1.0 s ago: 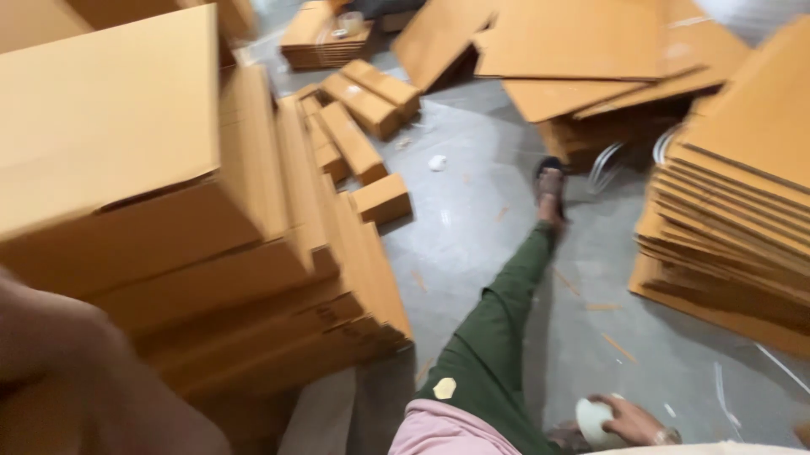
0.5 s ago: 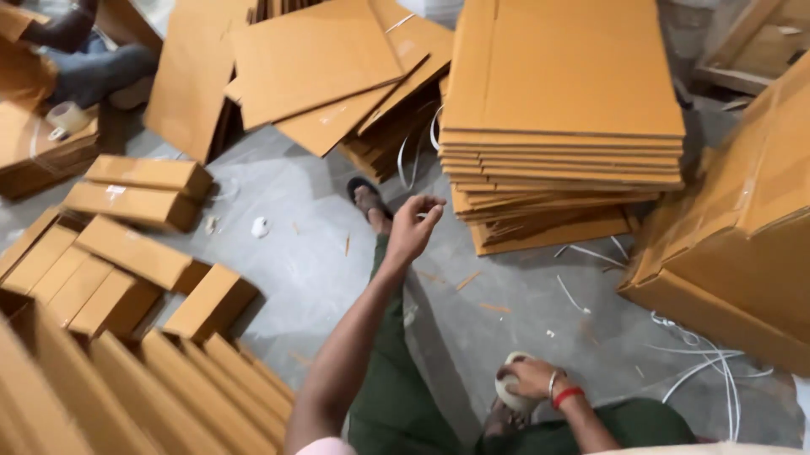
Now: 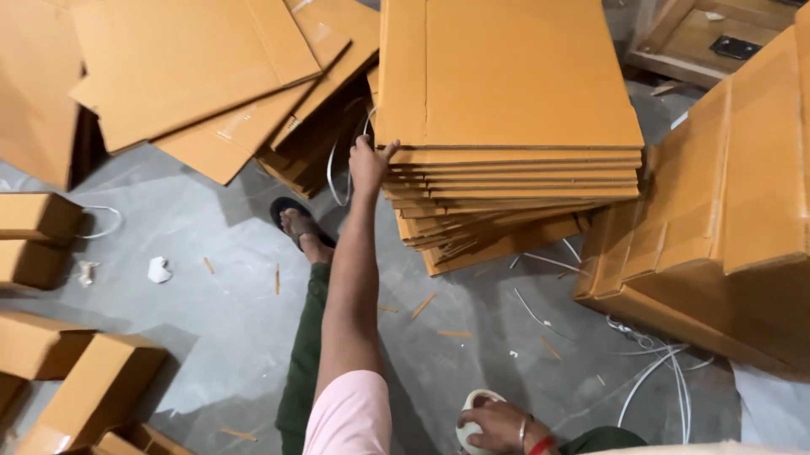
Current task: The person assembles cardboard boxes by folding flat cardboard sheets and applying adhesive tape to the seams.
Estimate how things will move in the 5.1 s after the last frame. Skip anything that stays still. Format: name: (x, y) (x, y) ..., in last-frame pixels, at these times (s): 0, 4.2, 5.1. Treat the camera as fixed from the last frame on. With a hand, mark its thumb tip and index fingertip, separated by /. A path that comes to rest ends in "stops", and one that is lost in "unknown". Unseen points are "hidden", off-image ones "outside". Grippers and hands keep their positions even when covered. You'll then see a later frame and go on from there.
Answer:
cardboard box blank: (504, 66) (545, 405) (566, 394)
roll of clear adhesive tape: (480, 422) (649, 303) (609, 319)
left hand: (396, 142)/(363, 134) (524, 374)/(529, 362) (525, 400)/(541, 374)
right hand: (472, 438)/(463, 425) (605, 360)/(615, 314) (574, 361)/(576, 333)

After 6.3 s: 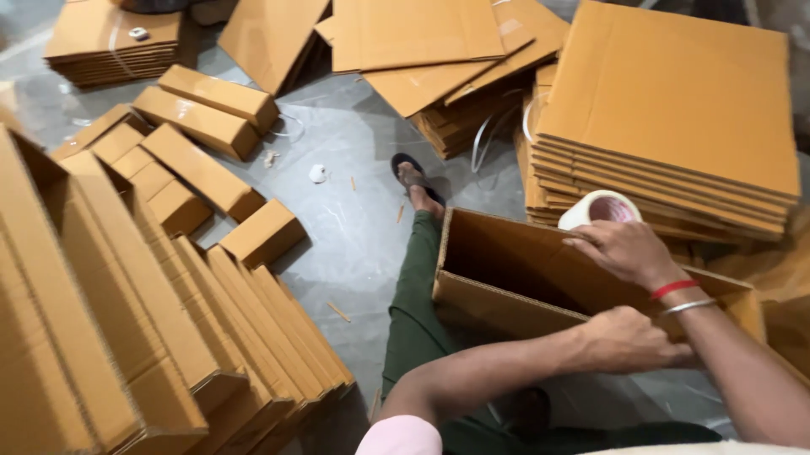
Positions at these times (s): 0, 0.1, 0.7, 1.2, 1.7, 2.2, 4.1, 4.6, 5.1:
cardboard box blank: (589, 293) (591, 300) (589, 294) (599, 289) (602, 297) (551, 304) (607, 313) (596, 320) (601, 327)
roll of clear adhesive tape: (600, 217) (599, 221) (595, 211) (599, 211) (611, 215) (720, 232) (731, 337) hidden hidden
left hand: (664, 356)/(693, 352) (655, 361)/(681, 350) (440, 237)/(456, 222) (489, 258)/(461, 223) (455, 242)/(463, 235) (447, 246)/(452, 245) (580, 324)/(562, 308) (561, 306)/(579, 287) (556, 361)/(594, 304)
right hand: (571, 249)/(573, 239) (570, 245)/(572, 236) (563, 238)/(566, 231) (565, 241)/(572, 234) (571, 250)/(578, 242) (715, 242)/(715, 232) (710, 349)/(668, 326) unknown

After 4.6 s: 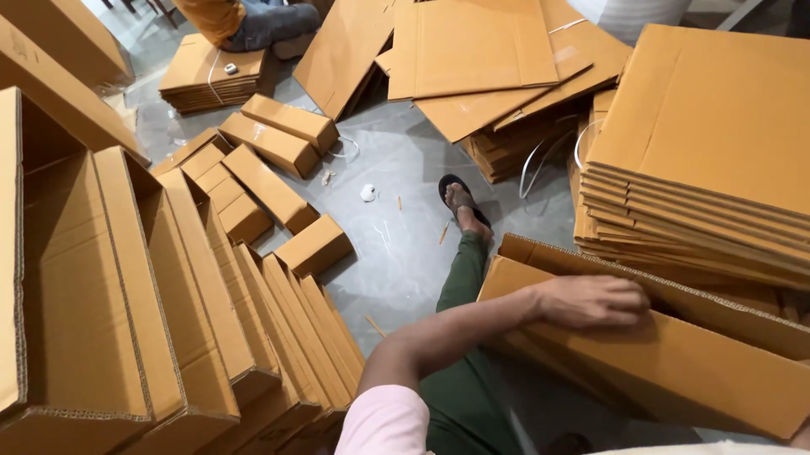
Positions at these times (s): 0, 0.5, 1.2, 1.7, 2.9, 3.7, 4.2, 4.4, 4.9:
cardboard box blank: (652, 348) (656, 356) (617, 336) (631, 348) (622, 325) (601, 321) (604, 324) (608, 326) (589, 327)
roll of clear adhesive tape: hidden hidden (727, 277) (737, 346) (532, 237) (787, 376) (802, 385) (802, 384) (783, 370)
left hand: (612, 330)/(633, 311) (605, 388)/(650, 332) (606, 378)/(647, 325) (606, 382)/(641, 348) (606, 315)/(621, 291) (605, 363)/(622, 291) (715, 410)/(726, 318) (748, 418)/(733, 321) (750, 273)/(735, 279)

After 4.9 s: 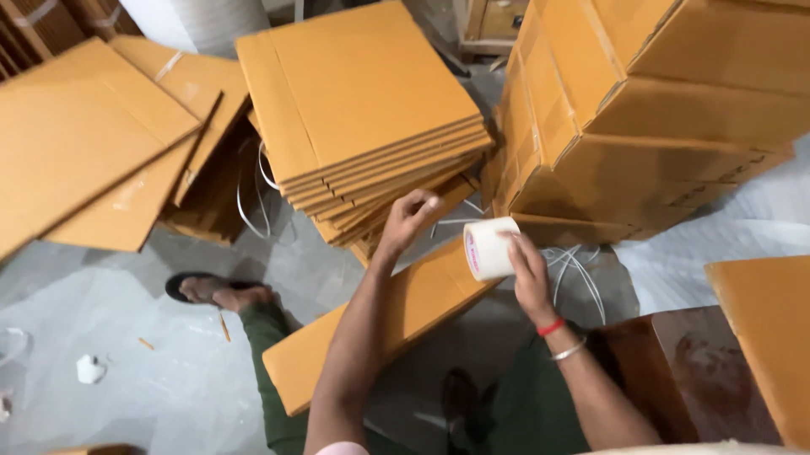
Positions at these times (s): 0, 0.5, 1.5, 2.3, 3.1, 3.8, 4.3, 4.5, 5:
cardboard box blank: (386, 318) (386, 318) (398, 310) (395, 313) (403, 315) (393, 307) (393, 303) (395, 313) (396, 312)
roll of clear adhesive tape: (492, 248) (472, 246) (504, 318) (496, 321) (496, 317) (499, 337) (511, 358) (505, 327) (467, 324)
left hand: (435, 199)/(436, 206) (460, 214)/(458, 219) (450, 237)/(434, 230) (472, 244)/(465, 238) (503, 322)/(493, 283) (497, 296)/(492, 295) (499, 306)/(509, 298) (475, 248)/(460, 237) (470, 236)/(445, 242)
right hand: (508, 248)/(499, 232) (478, 253)/(496, 199) (509, 311)/(512, 280) (493, 304)/(509, 282) (490, 304)/(504, 288) (491, 330)/(490, 331) (517, 343)/(511, 333) (517, 327)/(520, 306) (481, 310)/(480, 305)

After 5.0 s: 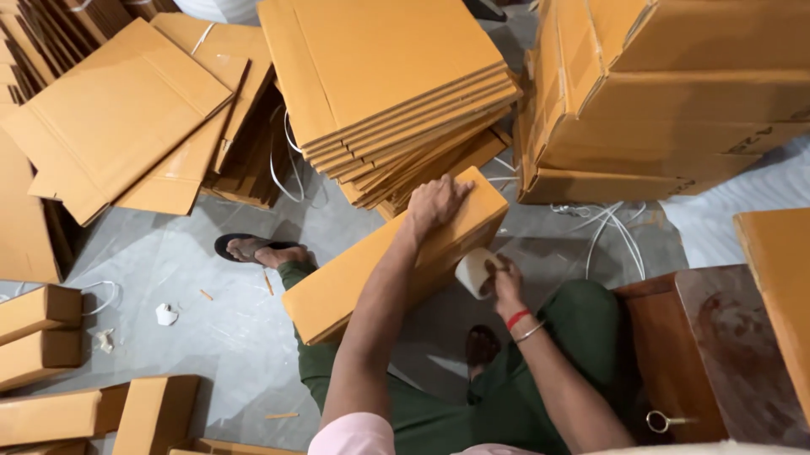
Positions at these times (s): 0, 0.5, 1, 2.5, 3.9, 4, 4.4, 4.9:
cardboard box blank: (396, 258) (396, 260) (395, 256) (425, 230) (425, 230) (425, 230) (440, 227) (434, 225)
roll of clear adhesive tape: (478, 273) (480, 257) (486, 265) (427, 332) (432, 324) (432, 325) (437, 322) (437, 312)
left hand: (470, 181)/(447, 189) (468, 180)/(452, 197) (466, 171)/(447, 173) (423, 311)/(415, 300) (354, 248)/(336, 243) (357, 248)/(339, 245) (366, 250)/(360, 253) (381, 242)/(381, 231)
right hand: (492, 258)/(492, 254) (486, 254)/(501, 236) (498, 261)/(503, 249) (433, 340)/(431, 276) (432, 320)/(431, 314) (433, 320)/(430, 314) (441, 322)/(436, 314) (433, 303)/(430, 293)

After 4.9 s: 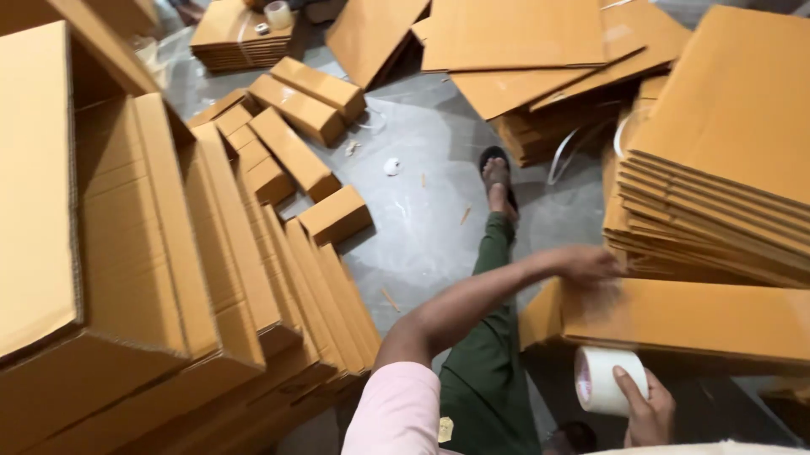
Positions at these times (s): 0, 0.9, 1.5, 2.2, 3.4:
cardboard box blank: (690, 322) (673, 313) (677, 306) (680, 299) (724, 310)
roll of clear adhesive tape: (610, 380) (612, 380) (608, 374) (596, 390) (597, 360)
left hand: (608, 281)/(615, 273) (639, 359)/(646, 301) (653, 381)/(656, 342) (644, 373)/(637, 357) (633, 285)/(605, 283)
right hand: (620, 372)/(618, 361) (625, 361)/(624, 359) (638, 363)/(631, 358) (614, 373)/(617, 364) (607, 371)/(624, 362)

